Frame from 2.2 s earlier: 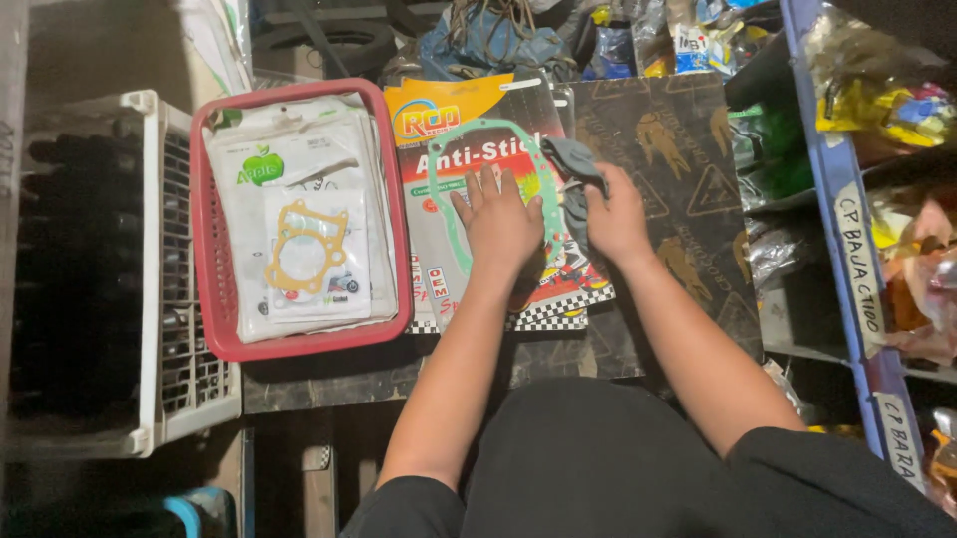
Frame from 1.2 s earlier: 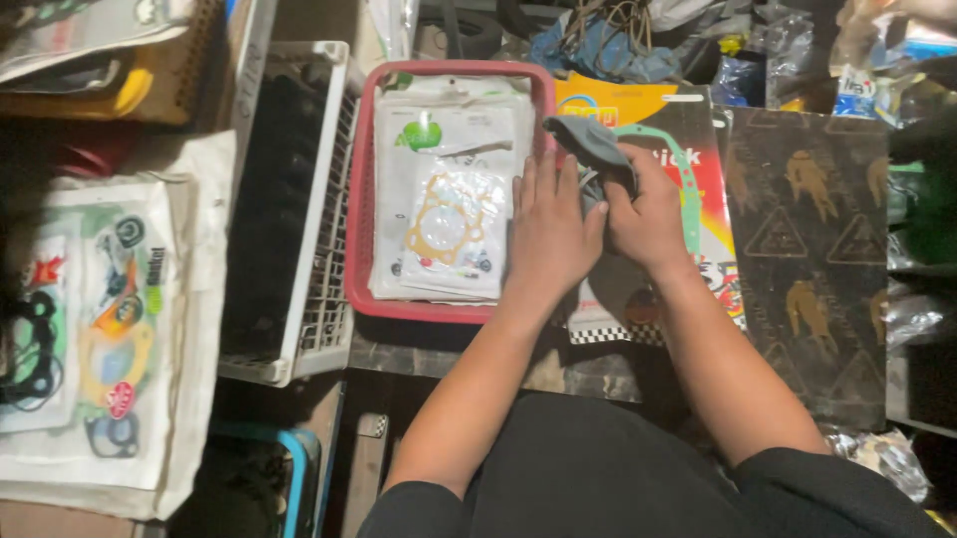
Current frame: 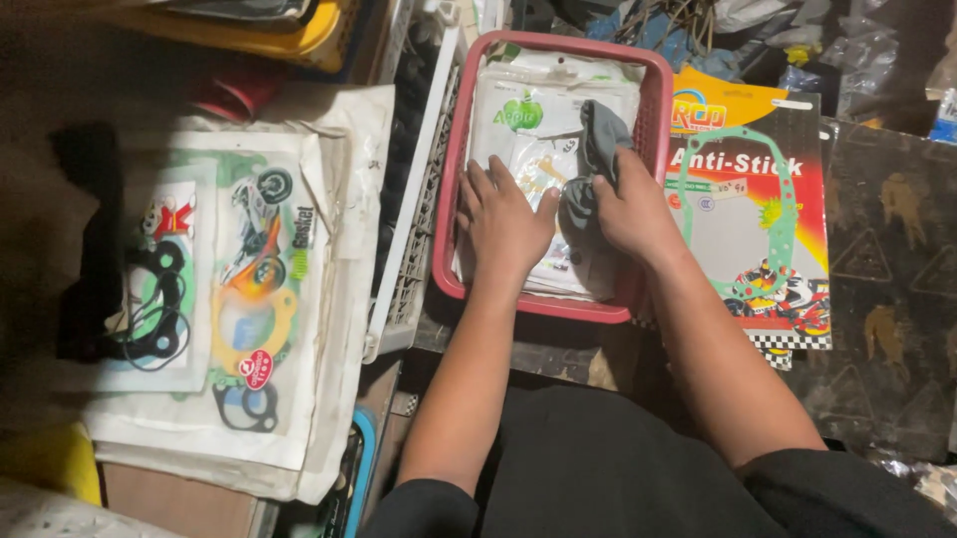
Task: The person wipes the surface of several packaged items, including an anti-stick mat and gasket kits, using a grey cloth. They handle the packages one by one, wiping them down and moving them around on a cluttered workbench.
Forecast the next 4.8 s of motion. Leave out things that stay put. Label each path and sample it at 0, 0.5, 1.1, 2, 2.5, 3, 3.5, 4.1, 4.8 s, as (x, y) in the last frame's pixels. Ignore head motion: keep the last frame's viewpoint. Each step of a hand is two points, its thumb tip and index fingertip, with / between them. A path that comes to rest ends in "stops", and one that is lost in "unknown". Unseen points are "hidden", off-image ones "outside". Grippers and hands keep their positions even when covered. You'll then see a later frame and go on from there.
grey cloth: (597, 157) (600, 144) (596, 148) (655, 117) (792, 151) (931, 218) (903, 231) (877, 231) (791, 187)
stack of white packets with small tan gasket on top: (547, 176) (554, 174) (553, 172) (604, 137) (754, 171) (912, 236) (884, 262) (860, 258) (926, 282)
left hand: (557, 192)/(492, 162) (544, 172)/(476, 147) (553, 175)/(485, 148) (570, 138)/(493, 74) (698, 172)/(624, 114) (853, 239)/(785, 179) (853, 270)/(793, 214) (840, 276)/(791, 226) (771, 223)/(715, 170)
right hand: (597, 181)/(605, 152) (601, 171)/(618, 130) (587, 182)/(607, 141) (673, 148)/(680, 95) (813, 180)/(824, 134) (949, 240)/outside (924, 250)/(923, 232) (896, 253)/(894, 233) (821, 208)/(806, 178)

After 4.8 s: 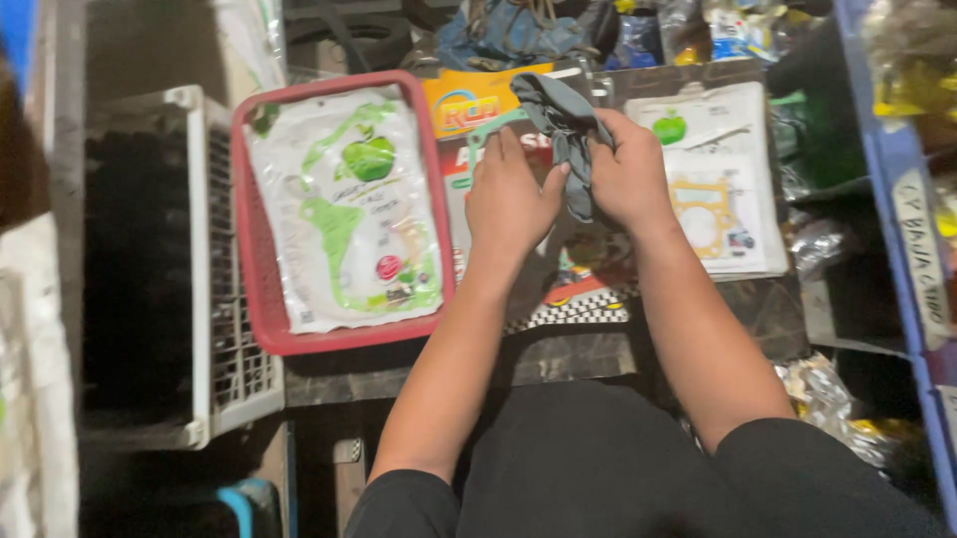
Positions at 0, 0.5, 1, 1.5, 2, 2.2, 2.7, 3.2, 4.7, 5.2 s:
grey cloth: (565, 131) (410, 167) (408, 162) (414, 155) (416, 163) (417, 163) (420, 143) (422, 135) (603, 101) (730, 138)
white Apple packet with light green gasket: (347, 206) (347, 206) (347, 206) (347, 206) (347, 206) (351, 200) (354, 198) (353, 191) (548, 151) (699, 155)
left hand: (564, 170)/(505, 135) (413, 193)/(346, 178) (385, 197)/(319, 193) (396, 196)/(328, 195) (399, 194)/(329, 191) (399, 194)/(330, 191) (389, 193)/(325, 189) (375, 191)/(306, 180) (511, 155)/(443, 121) (655, 176)/(600, 137)
right hand: (598, 142)/(574, 120) (447, 181)/(420, 152) (431, 189)/(426, 159) (441, 175)/(435, 140) (446, 184)/(427, 144) (449, 178)/(427, 137) (451, 169)/(430, 118) (458, 161)/(433, 126) (640, 110)/(620, 90) (768, 144)/(754, 117)

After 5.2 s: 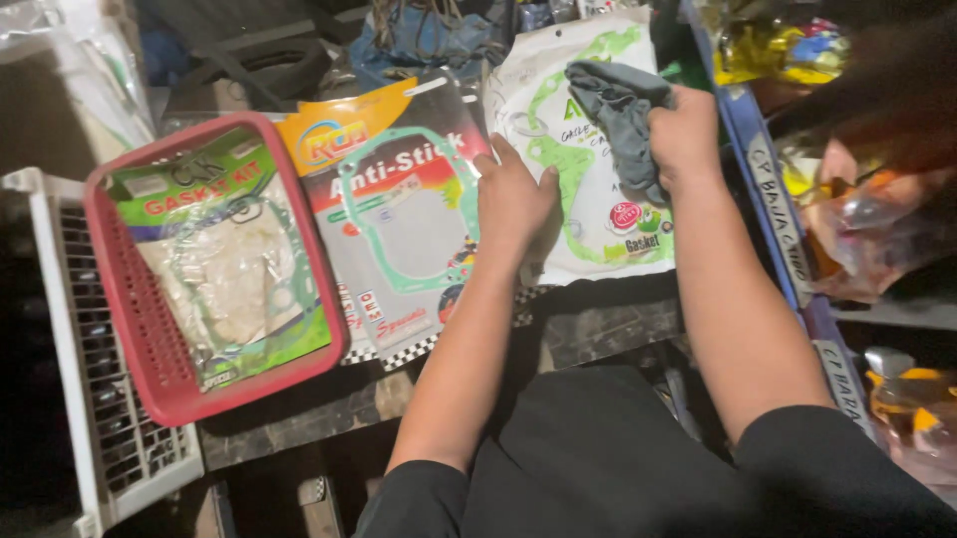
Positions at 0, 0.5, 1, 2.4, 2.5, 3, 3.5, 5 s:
grey cloth: (622, 120) (610, 121) (603, 121) (532, 120) (606, 97) (598, 170) (617, 135) (603, 74)
left hand: (550, 171)/(491, 138) (552, 178)/(501, 139) (557, 180)/(510, 128) (550, 219)/(518, 160) (552, 223)/(516, 162) (553, 225)/(521, 162) (553, 223)/(520, 164) (552, 248)/(518, 167)
right hand: (658, 121)/(641, 96) (644, 127)/(631, 103) (639, 133)/(629, 108) (522, 158)/(506, 115) (585, 113)/(583, 81) (584, 171)/(594, 167) (584, 157)/(610, 138) (572, 102)/(612, 76)

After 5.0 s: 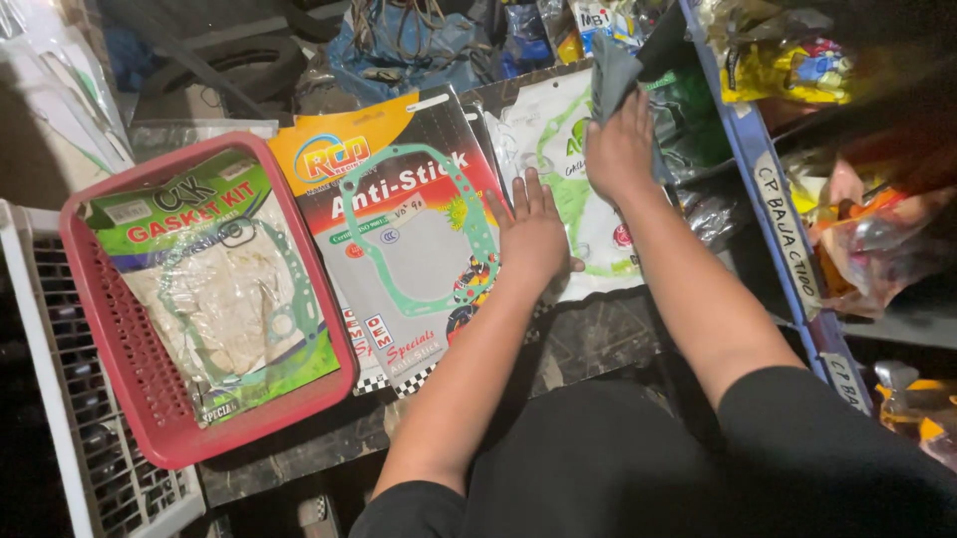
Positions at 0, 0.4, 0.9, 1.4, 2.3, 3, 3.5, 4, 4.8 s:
grey cloth: (621, 97) (598, 211) (612, 189) (650, 179) (611, 175) (698, 169) (638, 149) (585, 159) (564, 149)
white Apple packet with light green gasket: (580, 182) (580, 182) (580, 182) (580, 182) (567, 187) (603, 158) (554, 194) stops
left hand: (578, 271)/(542, 190) (573, 261)/(539, 194) (581, 268)/(545, 189) (581, 207)/(534, 158) (523, 168)/(507, 141) (590, 157)/(566, 129) (587, 242)/(566, 204) (583, 259)/(565, 205) (584, 259)/(560, 214)
right hand: (591, 125)/(628, 98) (581, 244)/(582, 206) (588, 214)/(602, 188) (622, 217)/(652, 183) (625, 202)/(623, 179) (645, 194)/(643, 183) (606, 196)/(629, 166) (569, 178)/(569, 163) (531, 184)/(522, 158)

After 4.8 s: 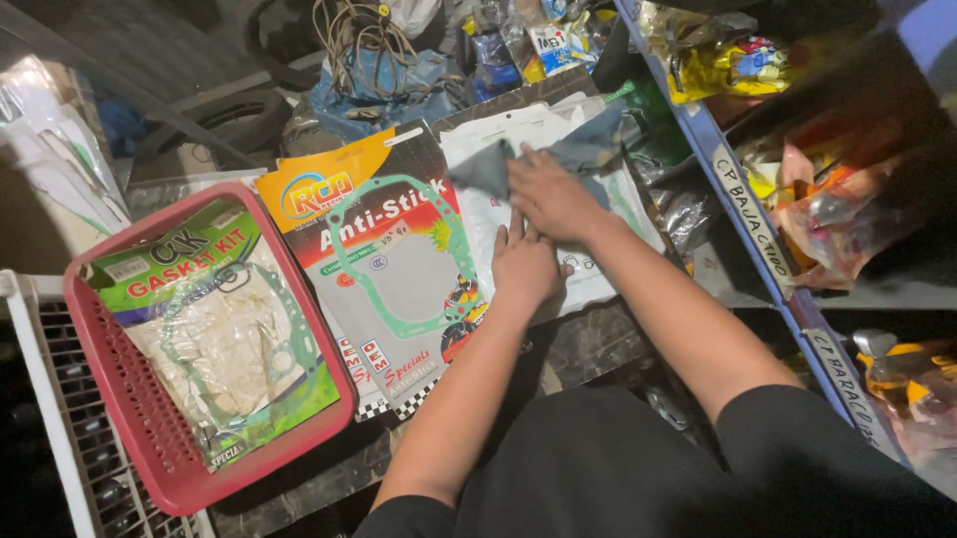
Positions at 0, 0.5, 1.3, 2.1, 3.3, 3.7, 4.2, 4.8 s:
grey cloth: (541, 164) (530, 143) (548, 165) (538, 177) (611, 218) (605, 215) (604, 214) (625, 204)
white Apple packet with light green gasket: (535, 209) (535, 209) (535, 209) (535, 209) (535, 209) (535, 209) (540, 210) (564, 161)
left hand: (571, 268)/(544, 226) (570, 272)/(545, 218) (557, 261)/(545, 217) (550, 257)/(546, 243) (581, 266)/(551, 218) (575, 264)/(553, 216) (578, 267)/(559, 219) (597, 213)/(537, 163)
right hand: (513, 201)/(502, 177) (512, 180)/(505, 163) (529, 193)/(526, 186) (516, 215)/(522, 215) (587, 217)/(613, 206) (573, 211)/(602, 199) (572, 201)/(594, 174) (610, 168)/(608, 146)

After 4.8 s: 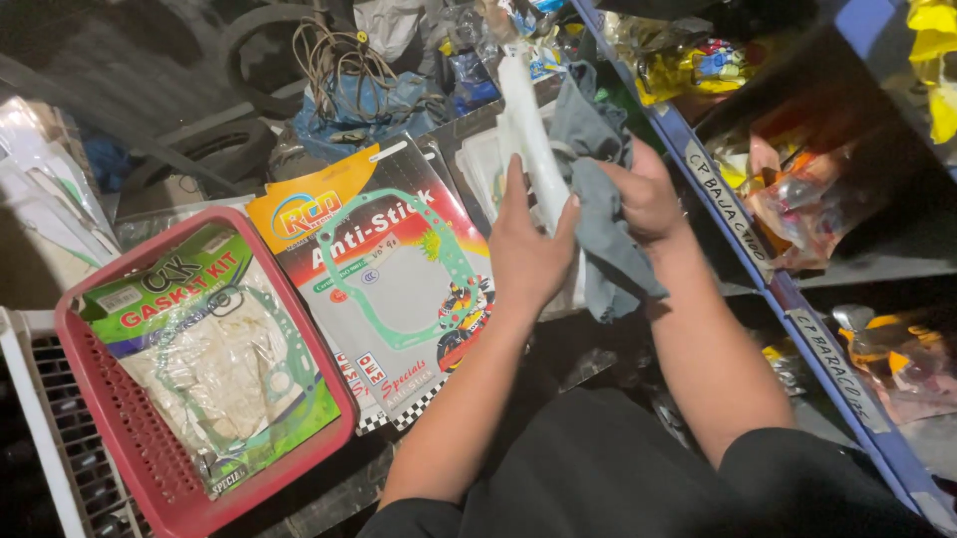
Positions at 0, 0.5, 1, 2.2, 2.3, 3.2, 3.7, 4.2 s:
grey cloth: (601, 194) (591, 188) (603, 188) (475, 224) (470, 241) (476, 255) (489, 231) (603, 178)
white Apple packet with light green gasket: (538, 157) (514, 160) (538, 181) (385, 254) (390, 273) (382, 283) stops
left hand: (574, 205)/(512, 162) (499, 228)/(457, 150) (505, 223)/(454, 171) (466, 271)/(412, 239) (462, 273)/(409, 244) (457, 273)/(405, 249) (497, 254)/(447, 221) (578, 235)/(543, 194)
right hand: (583, 161)/(580, 140) (591, 167)/(592, 161) (589, 178)/(598, 156) (453, 224)/(455, 201) (449, 239)/(447, 215) (472, 237)/(484, 226) (491, 224)/(491, 214) (586, 175)/(602, 168)

